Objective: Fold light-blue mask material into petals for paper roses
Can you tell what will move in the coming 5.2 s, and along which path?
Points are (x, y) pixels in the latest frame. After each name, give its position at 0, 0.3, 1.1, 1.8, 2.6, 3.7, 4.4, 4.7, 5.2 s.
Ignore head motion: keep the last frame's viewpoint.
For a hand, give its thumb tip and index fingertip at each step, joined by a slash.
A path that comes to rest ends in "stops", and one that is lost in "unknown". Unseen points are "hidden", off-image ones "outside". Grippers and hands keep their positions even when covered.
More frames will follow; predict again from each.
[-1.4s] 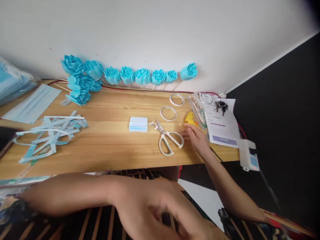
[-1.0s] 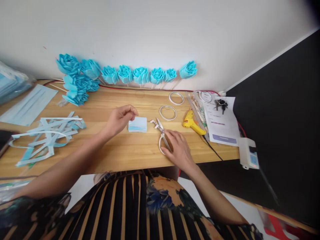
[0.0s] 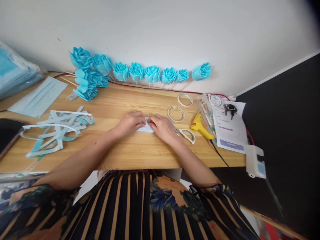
stack of light-blue mask squares: (146, 125) (145, 126) (142, 124) (143, 113) (146, 116) (144, 115) (143, 114) (144, 116) (142, 117)
left hand: (145, 122)/(145, 124) (144, 128)/(145, 126) (146, 122)/(146, 106) (144, 114)/(141, 114) (143, 118)/(145, 103) (143, 116)/(143, 108) (143, 112)/(145, 112) (145, 116)/(145, 116) (141, 117)/(143, 115)
right hand: (150, 121)/(147, 122) (149, 127)/(149, 124) (144, 121)/(144, 120) (148, 113)/(148, 111) (145, 117)/(142, 107) (145, 116)/(146, 111) (144, 117)/(149, 104) (146, 114)/(148, 113) (146, 118)/(145, 114)

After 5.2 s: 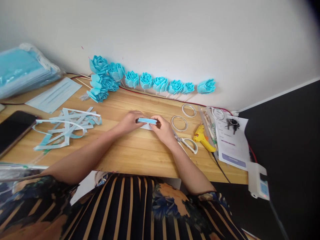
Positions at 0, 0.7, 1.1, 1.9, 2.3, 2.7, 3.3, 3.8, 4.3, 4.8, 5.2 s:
stack of light-blue mask squares: (147, 123) (149, 127) (151, 127) (149, 118) (149, 123) (149, 123) (149, 124) (152, 118) (156, 116) (149, 117) (152, 117)
left hand: (147, 122)/(148, 121) (152, 127)/(149, 126) (154, 134)/(151, 138) (149, 119)/(149, 117) (149, 127)/(149, 123) (150, 126)/(152, 121) (149, 125)/(151, 120) (151, 120)/(148, 121) (145, 110)/(144, 121) (147, 115)/(151, 116) (150, 121)/(151, 119)
right hand: (151, 124)/(150, 120) (151, 122)/(151, 122) (154, 120)/(154, 122) (153, 121)/(154, 113) (149, 125)/(147, 118) (149, 126)/(148, 113) (150, 126)/(148, 112) (152, 121)/(152, 115) (159, 119)/(159, 116) (158, 123)/(148, 120) (151, 122)/(157, 106)

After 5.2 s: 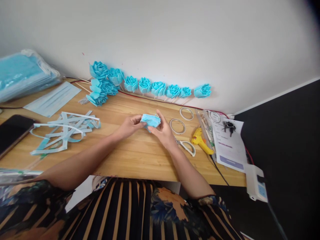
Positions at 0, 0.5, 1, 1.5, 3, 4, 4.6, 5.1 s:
left hand: (149, 124)/(150, 122) (147, 128)/(147, 120) (146, 125)/(143, 123) (146, 127)/(146, 121) (147, 120)/(147, 123) (149, 124)/(148, 123) (146, 125)/(146, 125) (149, 124)/(148, 123)
right hand: (149, 126)/(155, 110) (150, 128)/(151, 116) (151, 127)/(149, 124) (150, 128)/(148, 119) (157, 122)/(157, 119) (152, 123)/(153, 118) (150, 127)/(149, 124) (154, 122)/(154, 121)

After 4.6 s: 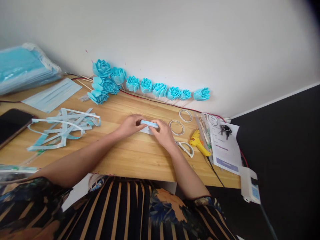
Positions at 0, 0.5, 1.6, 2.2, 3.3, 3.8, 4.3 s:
stack of light-blue mask squares: (149, 126) (150, 121) (150, 121) (149, 123) (148, 119) (144, 130) (147, 123)
left hand: (146, 125)/(145, 125) (150, 124)/(148, 123) (149, 123)/(146, 122) (148, 117)/(148, 122) (145, 115)/(146, 114) (146, 124)/(148, 111) (148, 125)/(143, 123)
right hand: (150, 127)/(149, 124) (155, 122)/(154, 121) (153, 123)/(153, 124) (154, 121)/(153, 125) (153, 124)/(152, 123) (149, 129)/(147, 127) (150, 126)/(150, 123)

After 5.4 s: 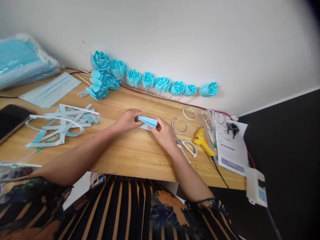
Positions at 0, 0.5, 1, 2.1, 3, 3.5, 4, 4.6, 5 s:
left hand: (143, 122)/(145, 121) (146, 120)/(141, 122) (151, 124)/(148, 120) (148, 121)/(146, 124) (151, 123)/(149, 124) (152, 123)/(150, 122) (151, 120)/(152, 121) (145, 111)/(144, 114) (153, 129)/(155, 114)
right hand: (151, 126)/(150, 123) (152, 124)/(152, 118) (154, 121)/(153, 121) (157, 123)/(153, 123) (153, 122)/(153, 123) (158, 119)/(154, 122) (151, 126)/(149, 119) stops

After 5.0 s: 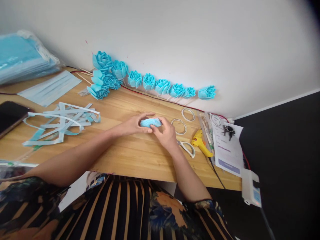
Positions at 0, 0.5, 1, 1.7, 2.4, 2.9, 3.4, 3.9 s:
left hand: (153, 130)/(155, 115) (153, 128)/(149, 128) (150, 123)/(150, 123) (150, 122)/(152, 118) (152, 124)/(150, 125) (152, 122)/(150, 125) (147, 113)/(150, 118) (148, 115)/(150, 112)
right hand: (151, 125)/(152, 119) (157, 122)/(156, 122) (163, 117)/(158, 112) (160, 119)/(157, 111) (155, 121)/(156, 120) (158, 119)/(157, 119) (154, 122)/(155, 118) (156, 123)/(157, 111)

